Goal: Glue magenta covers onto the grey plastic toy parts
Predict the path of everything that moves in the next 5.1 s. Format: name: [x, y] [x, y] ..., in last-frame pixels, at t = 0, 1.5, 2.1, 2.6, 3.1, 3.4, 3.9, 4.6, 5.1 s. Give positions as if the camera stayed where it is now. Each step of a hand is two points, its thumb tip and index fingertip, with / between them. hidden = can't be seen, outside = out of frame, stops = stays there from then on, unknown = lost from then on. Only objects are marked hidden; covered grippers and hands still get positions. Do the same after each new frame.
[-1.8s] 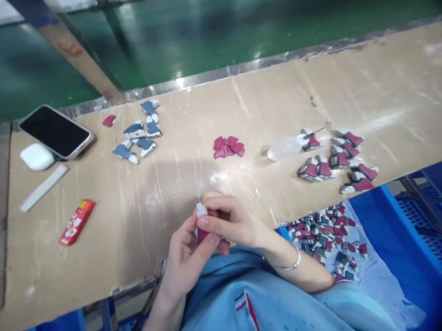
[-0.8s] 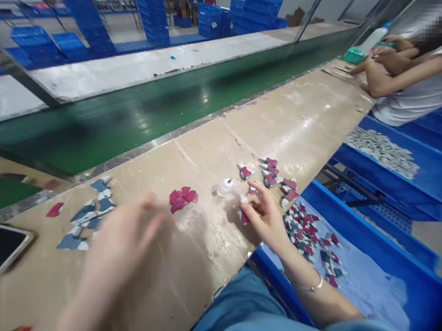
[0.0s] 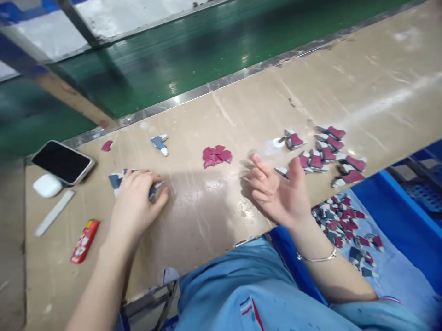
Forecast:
clear glue bottle with needle tip: [269, 150] [231, 196] [229, 214] [228, 221] [237, 222] [234, 224] [229, 215] [272, 155] [270, 149]
grey and white toy part: hidden [203, 231] [194, 222] stops
left hand: [162, 184]/[160, 183] [204, 236]/[194, 214] [194, 230]/[186, 203] [194, 232]/[187, 204] [192, 230]/[184, 204] stops
right hand: [284, 152]/[247, 166] [227, 192]/[224, 192] [219, 230]/[215, 204] [217, 241]/[213, 210] [225, 237]/[219, 209] [220, 241]/[214, 214] [212, 236]/[212, 206] [262, 154]/[254, 159] [219, 167]/[222, 160]

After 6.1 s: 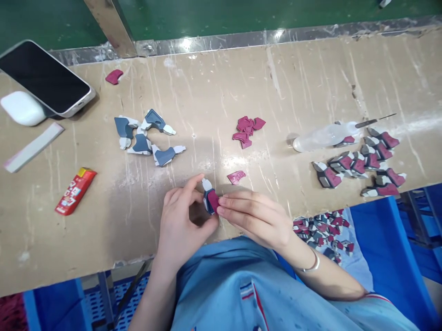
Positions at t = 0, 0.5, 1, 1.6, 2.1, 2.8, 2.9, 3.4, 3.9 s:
grey and white toy part: [209, 198] [209, 197] [207, 198] [204, 201] [204, 201] [217, 203] [219, 203] [219, 198] [216, 198]
magenta cover: [213, 200] [214, 200] [209, 202] [203, 206] [202, 206] [216, 212] [216, 214] [218, 208] [217, 206]
left hand: [205, 209]/[206, 177] [205, 208]/[205, 177] [212, 213]/[204, 176] [208, 206]/[199, 176] [201, 205]/[196, 174] [215, 213]/[199, 190] [214, 213]/[199, 198] [214, 208]/[191, 206] [206, 200]/[187, 205]
right hand: [227, 216]/[214, 212] [228, 214]/[213, 213] [224, 211]/[211, 212] [215, 218]/[231, 209] [215, 216]/[229, 209] [215, 212]/[228, 178] [220, 213]/[236, 184] [224, 209]/[234, 186] [216, 210]/[227, 181]

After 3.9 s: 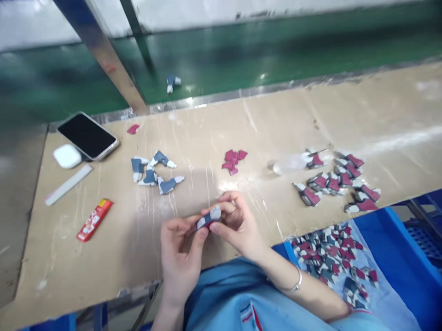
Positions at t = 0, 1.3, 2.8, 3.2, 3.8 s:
grey toy part with magenta cover: [307, 194] [307, 194] [299, 188] hidden hidden
bunch of grey and magenta toy parts: [343, 178] [343, 178] [335, 175] [345, 199] hidden
right hand: [207, 228]/[217, 203] [195, 210]/[194, 208] [294, 175]/[306, 159] [348, 198]/[342, 190] [365, 199]/[360, 191]

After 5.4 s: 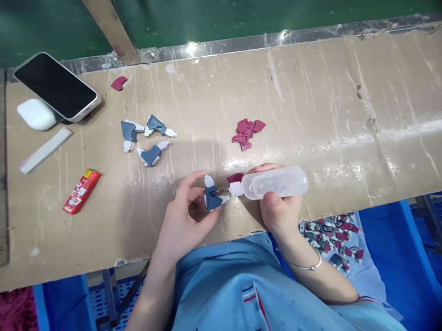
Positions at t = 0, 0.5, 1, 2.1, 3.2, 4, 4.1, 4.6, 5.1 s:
clear glue bottle with needle tip: [271, 184] [273, 185] [278, 194] hidden [335, 146] stops
right hand: [261, 194]/[254, 173] [259, 199]/[255, 173] [260, 209]/[259, 177] unknown

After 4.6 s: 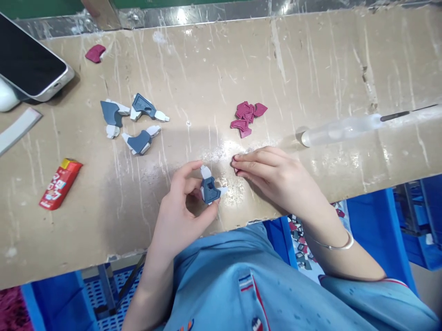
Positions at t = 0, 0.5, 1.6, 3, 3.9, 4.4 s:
grey and white toy part: [210, 188] [210, 187] [207, 185] [210, 189] [218, 192] [213, 190]
magenta cover: [235, 165] [235, 166] [211, 188] [208, 195] [218, 201] [215, 198]
left hand: [212, 198]/[202, 165] [212, 198]/[202, 164] [209, 200]/[202, 164] [213, 198]/[198, 168] [218, 206]/[205, 168] [219, 206]/[194, 176]
right hand: [235, 170]/[226, 168] [236, 169]/[232, 172] [215, 205]/[208, 204] [217, 206]/[244, 196] [209, 200]/[230, 172] [218, 195]/[232, 177]

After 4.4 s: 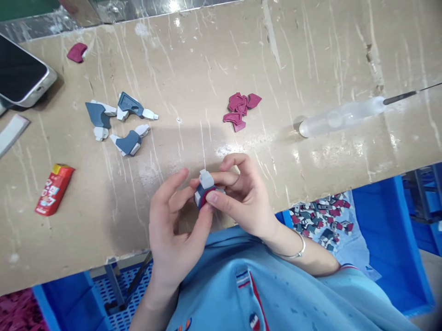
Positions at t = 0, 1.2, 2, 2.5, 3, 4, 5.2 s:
clear glue bottle with needle tip: [341, 117] [341, 117] [341, 117] [341, 117] [341, 117] [341, 117] [266, 181]
grey and white toy part: [205, 189] [214, 182] [214, 181] [210, 188] [211, 199] [356, 146] [359, 150]
magenta cover: [207, 198] [222, 193] [216, 202] hidden hidden hidden [365, 152]
grey and white toy part: [129, 141] [129, 141] [129, 141] [129, 141] [129, 141] [151, 158] [199, 187]
left hand: [213, 205]/[185, 176] [207, 195]/[188, 206] [219, 193]/[186, 205] [227, 204]/[182, 209] [237, 214]/[180, 212] [159, 165]/[152, 150] [208, 194]/[195, 165]
right hand: [206, 195]/[224, 175] [213, 191]/[222, 167] [223, 178]/[221, 150] [220, 184]/[209, 164] [217, 198]/[203, 177] [357, 137]/[360, 131] [262, 196]/[240, 168]

